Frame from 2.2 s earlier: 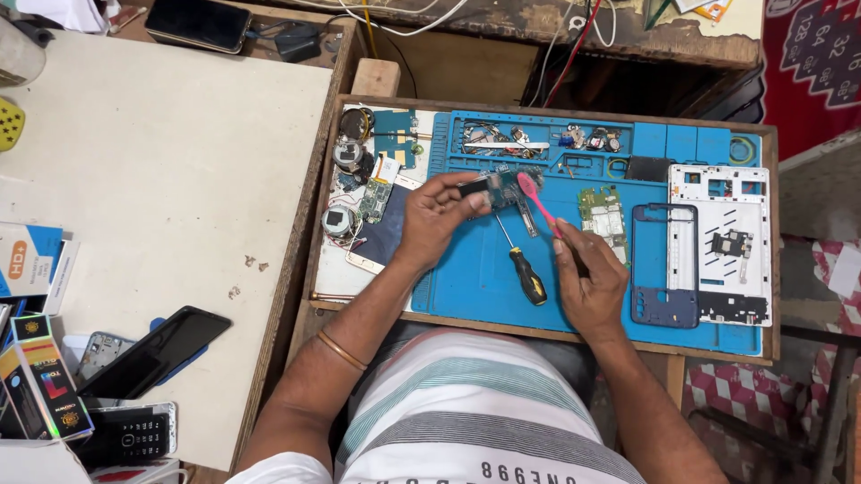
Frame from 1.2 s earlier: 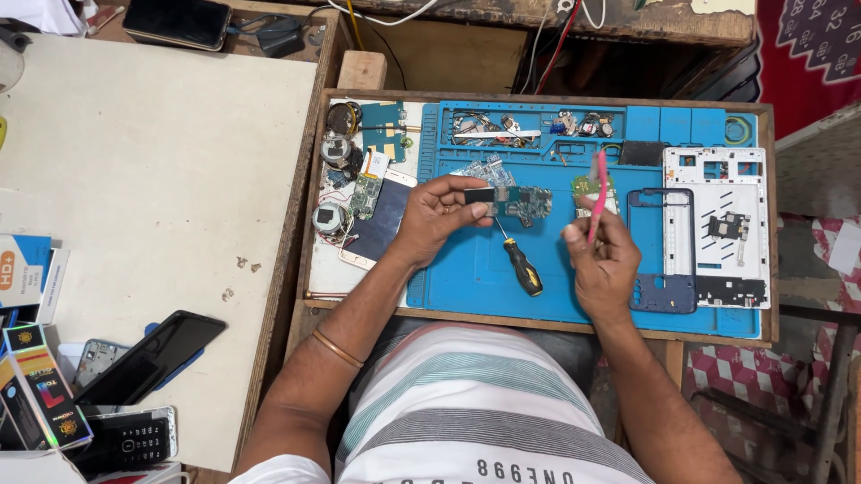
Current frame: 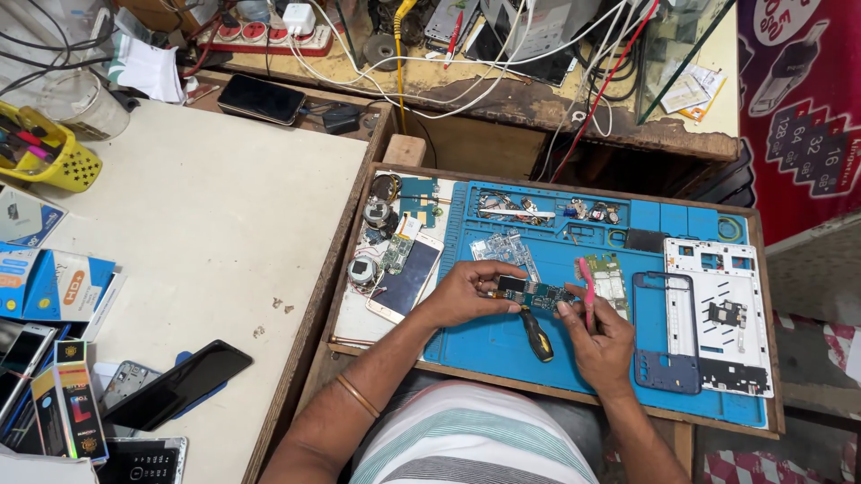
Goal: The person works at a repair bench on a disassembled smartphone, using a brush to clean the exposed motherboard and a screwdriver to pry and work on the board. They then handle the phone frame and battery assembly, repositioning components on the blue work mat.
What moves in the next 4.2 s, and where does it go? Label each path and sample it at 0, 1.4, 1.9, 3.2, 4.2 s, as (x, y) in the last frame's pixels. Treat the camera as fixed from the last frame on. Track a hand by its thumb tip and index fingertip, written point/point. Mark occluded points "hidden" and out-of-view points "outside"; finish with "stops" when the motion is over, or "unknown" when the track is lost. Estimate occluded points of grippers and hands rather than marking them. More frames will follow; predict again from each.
pink toothbrush: (589, 298) (594, 298) (595, 305) (591, 298) (559, 304)
dark teal phone motherboard: (535, 293) (533, 289) (535, 289) (531, 299) (538, 315)
left hand: (514, 310)/(525, 274) (513, 298)/(523, 276) (513, 296)/(521, 273) (512, 304)/(522, 282) (516, 318)/(525, 298)
right hand: (562, 308)/(568, 289) (563, 308)/(572, 289) (564, 308)/(575, 289) (559, 314)/(566, 294) (537, 327)/(542, 305)

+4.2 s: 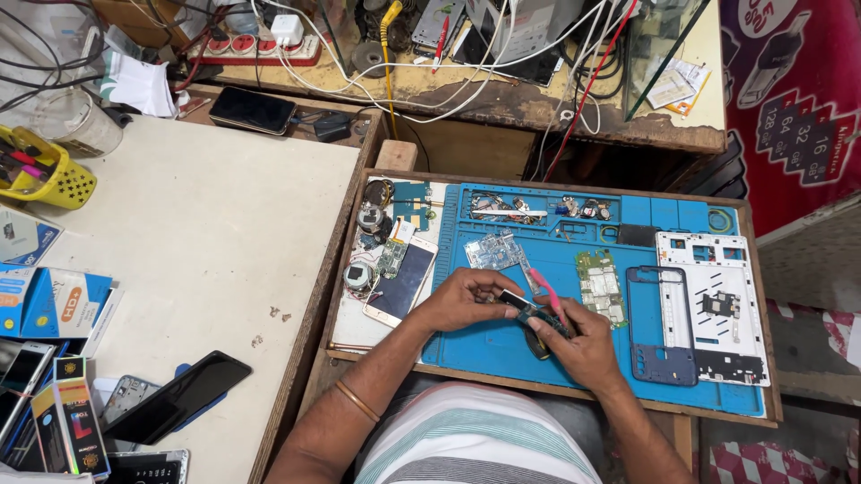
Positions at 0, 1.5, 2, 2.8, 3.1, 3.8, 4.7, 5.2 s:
pink toothbrush: (554, 301) (553, 308) (552, 311) (593, 288) (580, 291) (582, 293) (607, 292) (601, 291)
dark teal phone motherboard: (534, 313) (532, 311) (532, 315) (562, 298) (548, 307) (533, 305) (538, 298) (533, 297)
right hand: (534, 324)/(537, 303) (533, 316)/(537, 311) (534, 319)/(539, 305) (562, 310)/(568, 293) (551, 318)/(552, 300) (549, 319)/(553, 295) (564, 309)/(574, 289) (560, 310)/(570, 291)

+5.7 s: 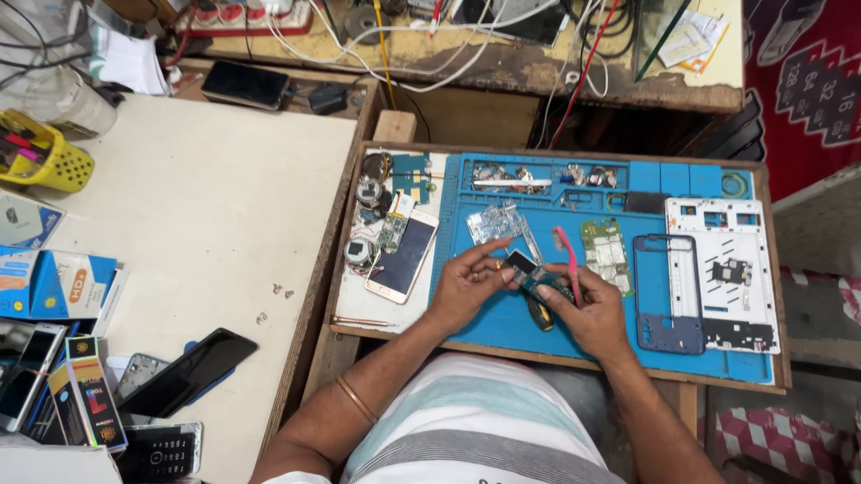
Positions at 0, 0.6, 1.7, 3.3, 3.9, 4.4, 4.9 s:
pink toothbrush: (573, 266) (582, 272) (560, 275) (591, 294) (594, 294) (594, 289) (595, 267)
dark teal phone motherboard: (535, 278) (534, 280) (530, 283) (551, 295) (554, 294) (553, 292) (557, 272)
left hand: (508, 275)/(511, 241) (498, 265)/(502, 254) (502, 266)/(504, 257) outside unknown
right hand: (544, 292)/(548, 268) (541, 295)/(547, 269) (531, 296)/(535, 267) (556, 300)/(562, 289) (557, 302)/(564, 291) (557, 298)/(563, 287) (559, 280)/(567, 265)

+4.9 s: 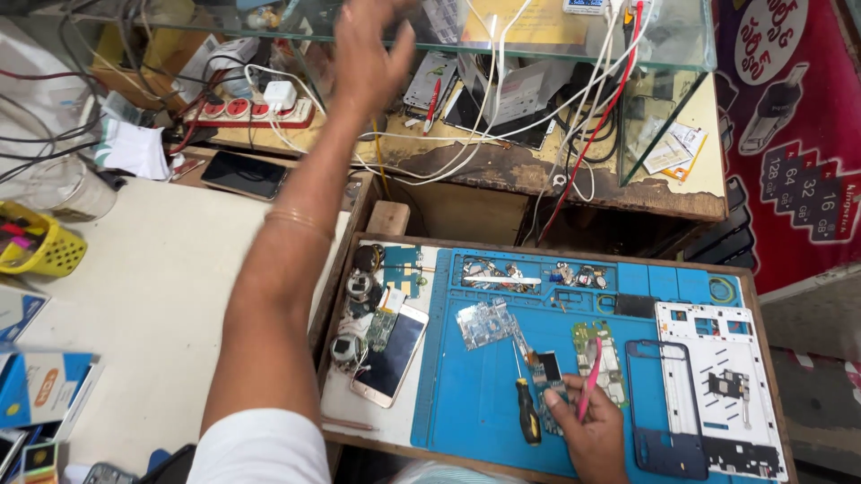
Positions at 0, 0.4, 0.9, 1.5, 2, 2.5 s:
pink toothbrush: (589, 383) (617, 390) (569, 391) (538, 386) (519, 394) (584, 405)
dark teal phone motherboard: (550, 386) (566, 395) (532, 408) (489, 351) (494, 357) (536, 413)
left hand: (423, 47)/(419, 14) (504, 346)/(502, 307) (510, 407)/(518, 384) (467, 360)/(468, 351) (473, 362)/(471, 352) (516, 422)/(524, 404)
right hand: (552, 397)/(560, 377) (569, 410)/(578, 391) (535, 421)/(537, 397) (551, 414)/(550, 387) (541, 421)/(533, 399) (540, 417)/(540, 396)

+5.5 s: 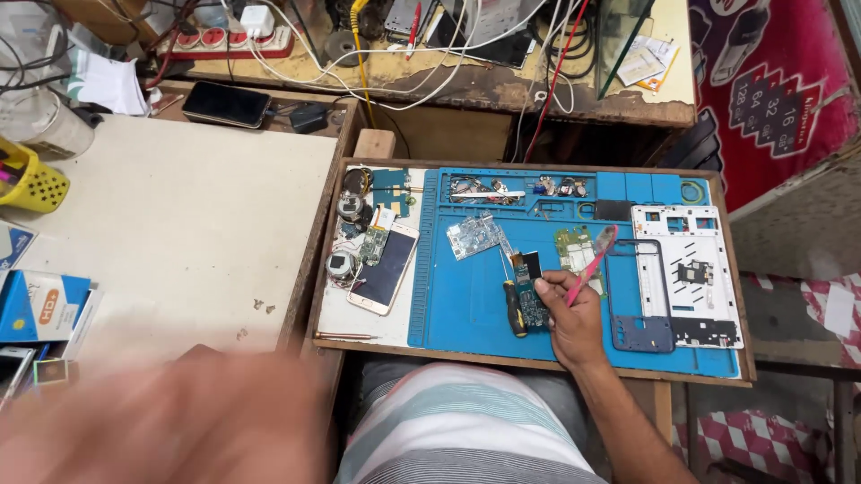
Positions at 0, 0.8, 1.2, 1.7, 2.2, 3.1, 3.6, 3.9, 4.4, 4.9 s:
pink toothbrush: (587, 273) (576, 276) (588, 274) (582, 273) (501, 270) (510, 266) (527, 283) (542, 277) (558, 266) (549, 261)
dark teal phone motherboard: (529, 288) (508, 270) (510, 263) (509, 266) (472, 243) (481, 248) (503, 275) (508, 270) (508, 274) (498, 266)
left hand: outside (490, 262)/(494, 261) (487, 257)/(491, 253) (491, 259)/(495, 251) (457, 243)/(459, 236) (468, 248)/(473, 242) (487, 270)/(491, 240) (493, 275)/(494, 243) (492, 277)/(492, 251) (492, 280)/(492, 251)
right hand: (542, 286)/(539, 280) (530, 290)/(527, 282) (539, 281)/(540, 269) (539, 282)/(540, 265) (517, 287)/(515, 266) (527, 283)/(523, 263) (509, 303)/(526, 263) (520, 293)/(527, 262) (532, 286)/(534, 268) (536, 283)/(546, 250)

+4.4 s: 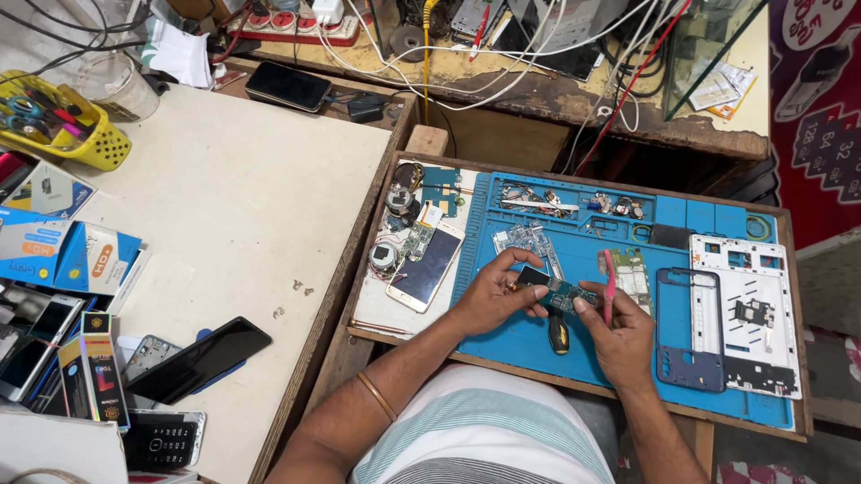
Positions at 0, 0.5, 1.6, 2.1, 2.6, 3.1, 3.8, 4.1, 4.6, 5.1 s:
pink toothbrush: (609, 289) (603, 283) (565, 282) (615, 302) (626, 295) (620, 293) (580, 276) (630, 262) (653, 266) (606, 284)
dark teal phone motherboard: (556, 290) (546, 281) (521, 244) (536, 261) (548, 287) (548, 289) (519, 250) (536, 273) (545, 293) (544, 294)
left hand: (540, 291)/(541, 265) (540, 294)/(541, 265) (504, 251)/(508, 229) (519, 264)/(524, 246) (535, 283)/(543, 269) (538, 288)/(543, 273) (513, 260)/(513, 241) (527, 280)/(531, 259) (538, 289)/(537, 271) (553, 433)/(580, 384)
right hand: (579, 306)/(582, 287) (587, 304)/(600, 271) (582, 304)/(578, 281) (580, 303)/(594, 273) (574, 311)/(587, 277) (575, 313)/(584, 282) (598, 295)/(599, 277) (635, 287)/(639, 269) (644, 287)/(653, 272) (596, 306)/(622, 282)

